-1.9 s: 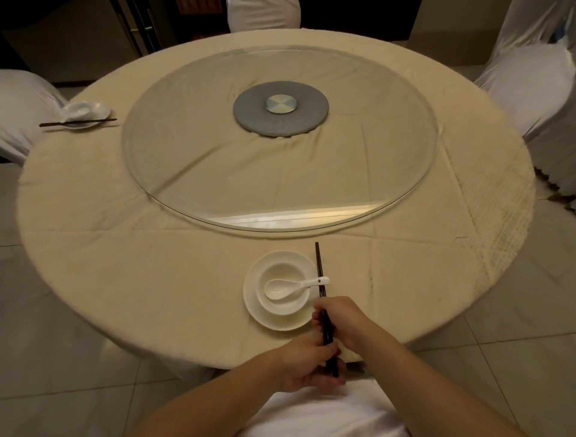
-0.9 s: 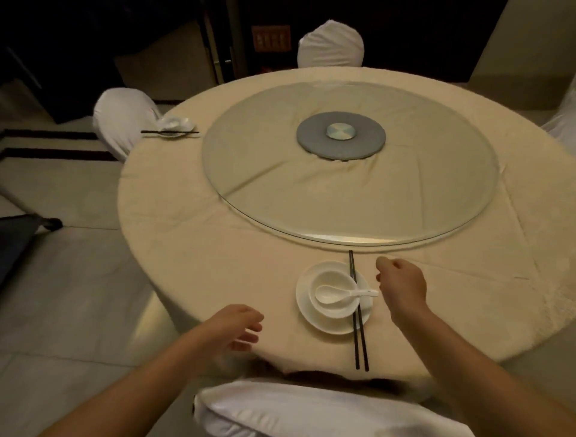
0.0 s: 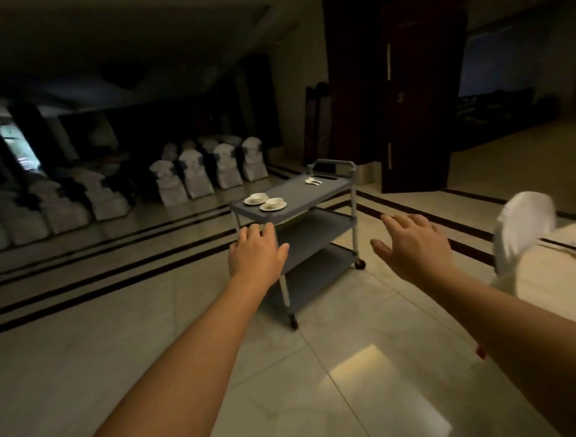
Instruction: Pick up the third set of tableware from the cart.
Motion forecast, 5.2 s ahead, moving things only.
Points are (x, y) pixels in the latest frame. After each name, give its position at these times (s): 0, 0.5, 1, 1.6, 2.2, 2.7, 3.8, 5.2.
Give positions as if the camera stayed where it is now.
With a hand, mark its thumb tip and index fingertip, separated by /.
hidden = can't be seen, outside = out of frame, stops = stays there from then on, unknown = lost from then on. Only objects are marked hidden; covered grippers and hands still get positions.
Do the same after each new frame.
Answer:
white plate with bowl: (273, 205) (273, 205) (273, 205) (273, 205) (273, 205) (275, 206) (307, 189) (306, 192)
white ceramic spoon: (311, 182) (311, 182) (311, 182) (311, 182) (311, 182) (311, 182) (311, 182) (309, 164)
left hand: (286, 243)/(268, 225) (319, 191)/(308, 177) (311, 186)/(303, 179) (290, 179)/(282, 177) (270, 200)/(258, 206) (269, 206)/(264, 212) (302, 188)/(299, 191) (301, 191)/(295, 195)
right hand: (371, 240)/(383, 214) (352, 189)/(360, 170) (330, 178)/(335, 165) (310, 170)/(311, 164) (284, 192)/(289, 195) (279, 202)/(280, 206) (308, 186)/(309, 190) (311, 165)/(307, 167)

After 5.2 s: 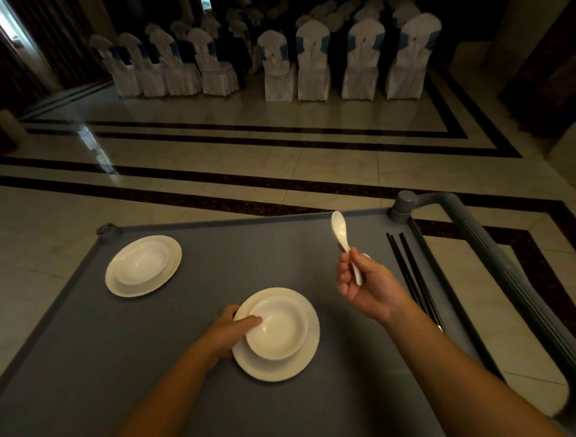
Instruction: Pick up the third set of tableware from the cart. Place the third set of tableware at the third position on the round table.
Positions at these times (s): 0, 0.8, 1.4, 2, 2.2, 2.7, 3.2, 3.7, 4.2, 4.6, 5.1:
white plate with bowl: (275, 333) (276, 333) (276, 334) (276, 333) (276, 333) (275, 332) (225, 339) outside hidden hidden hidden
white ceramic spoon: (346, 245) (408, 277) (389, 278) (403, 259) (348, 285) (314, 298) (270, 286) outside hidden hidden hidden
pair of black chopsticks: (409, 279) (410, 290) (398, 296) (390, 278) (349, 307) (322, 323) (281, 310) outside hidden hidden hidden
left hand: (259, 318)/(247, 311) (260, 319)/(248, 312) (260, 321)/(248, 312) (260, 319)/(249, 311) (261, 318)/(249, 310) (254, 317)/(252, 309) (206, 327)/(195, 313) outside unknown
right hand: (349, 251)/(335, 248) (406, 294)/(418, 290) (397, 295)/(405, 289) (373, 266)/(364, 265) (319, 296)/(325, 301) (289, 309)/(303, 317) (243, 305)/(256, 307) outside unknown

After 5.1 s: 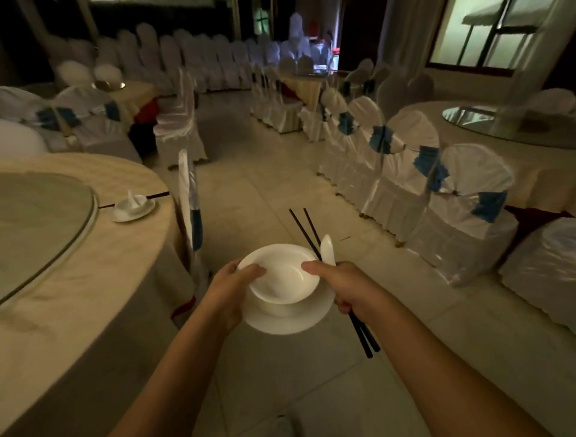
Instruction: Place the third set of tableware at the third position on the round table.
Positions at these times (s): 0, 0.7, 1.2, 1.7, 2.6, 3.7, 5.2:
white plate with bowl: (284, 287) (289, 159) (275, 128) (230, 110) (158, 102) (61, 99) outside
white ceramic spoon: (328, 252) (310, 144) (286, 113) (239, 97) (159, 88) (56, 84) outside
pair of black chopsticks: (335, 282) (314, 159) (292, 125) (246, 108) (167, 97) (66, 93) outside
left hand: (265, 268)/(257, 260) (276, 152)/(271, 150) (265, 122)/(258, 123) (221, 106)/(214, 108) (150, 95)/(143, 100) (52, 93)/(46, 97) outside
right hand: (306, 264)/(311, 278) (298, 148)/(301, 160) (279, 118)/(282, 129) (234, 101)/(237, 110) (157, 92)/(159, 101) (56, 89)/(58, 96) outside

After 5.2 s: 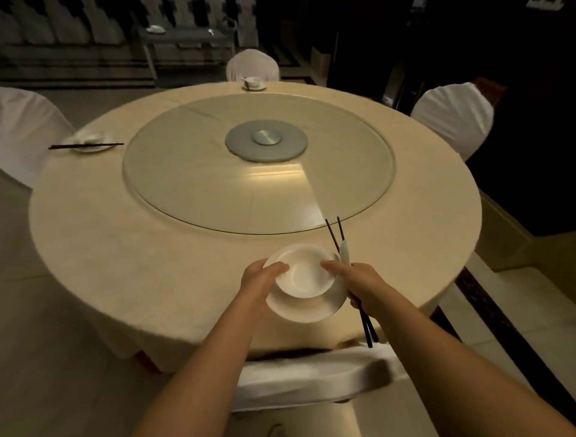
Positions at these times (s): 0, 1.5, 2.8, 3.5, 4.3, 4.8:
white plate with bowl: (305, 281) (289, 279) stops
white ceramic spoon: (345, 255) (327, 261) (300, 270) (306, 271) stops
pair of black chopsticks: (353, 282) (329, 280) (303, 307) (301, 286) (347, 273) (318, 288)
left hand: (287, 269)/(286, 264) (270, 253)/(261, 255) (291, 280)/(296, 285) (286, 265)/(290, 268) (287, 272)/(298, 280) (283, 277)/(292, 282)
right hand: (324, 264)/(333, 279) (323, 273)/(316, 275) (311, 269)/(305, 264) (332, 288)/(328, 310) (349, 288)/(343, 298) (324, 305)/(321, 316)

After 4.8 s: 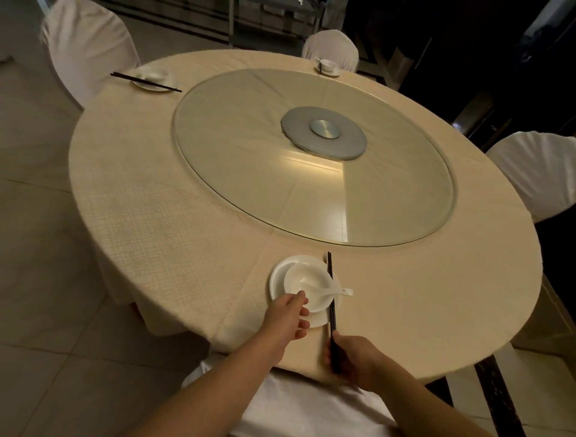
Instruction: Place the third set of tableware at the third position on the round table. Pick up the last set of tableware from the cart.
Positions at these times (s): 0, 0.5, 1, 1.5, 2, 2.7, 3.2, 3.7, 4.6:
left hand: (302, 292)/(309, 300) (302, 304)/(307, 307) (303, 295)/(295, 308) (156, 240)/(132, 226) unknown
right hand: (334, 336)/(328, 347) (323, 337)/(327, 350) (345, 332)/(358, 348) (294, 261)/(310, 273) outside outside outside outside outside

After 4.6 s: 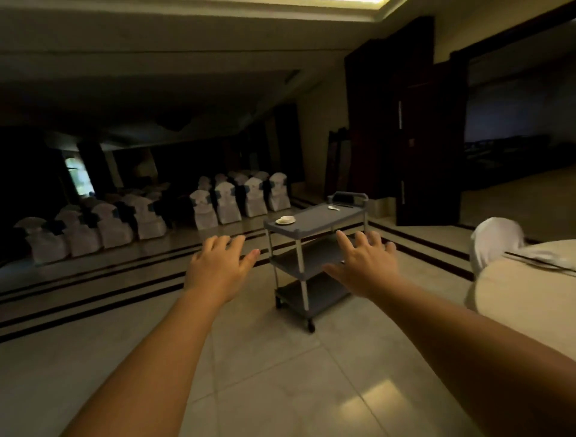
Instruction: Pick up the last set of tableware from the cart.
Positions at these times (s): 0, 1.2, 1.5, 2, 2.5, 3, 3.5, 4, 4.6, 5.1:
white plate with bowl: (285, 220) (285, 220) (285, 220) (285, 220) (285, 224) (286, 229) (312, 219) (322, 215) stops
left hand: (256, 249)/(241, 235) (321, 199)/(317, 196) (324, 199)/(319, 198) (296, 213)/(291, 214) (284, 225)/(280, 230) (284, 232)/(280, 233) (309, 221)/(308, 220) (319, 218)/(317, 217) stops
right hand: (320, 262)/(338, 225) (344, 192)/(352, 183) (349, 193)/(355, 186) (336, 200)/(340, 195) (329, 209)/(330, 212) (337, 210)/(337, 212) (336, 209)/(339, 209) (334, 212)/(336, 212) (345, 205)/(347, 205) (344, 209)/(346, 208)

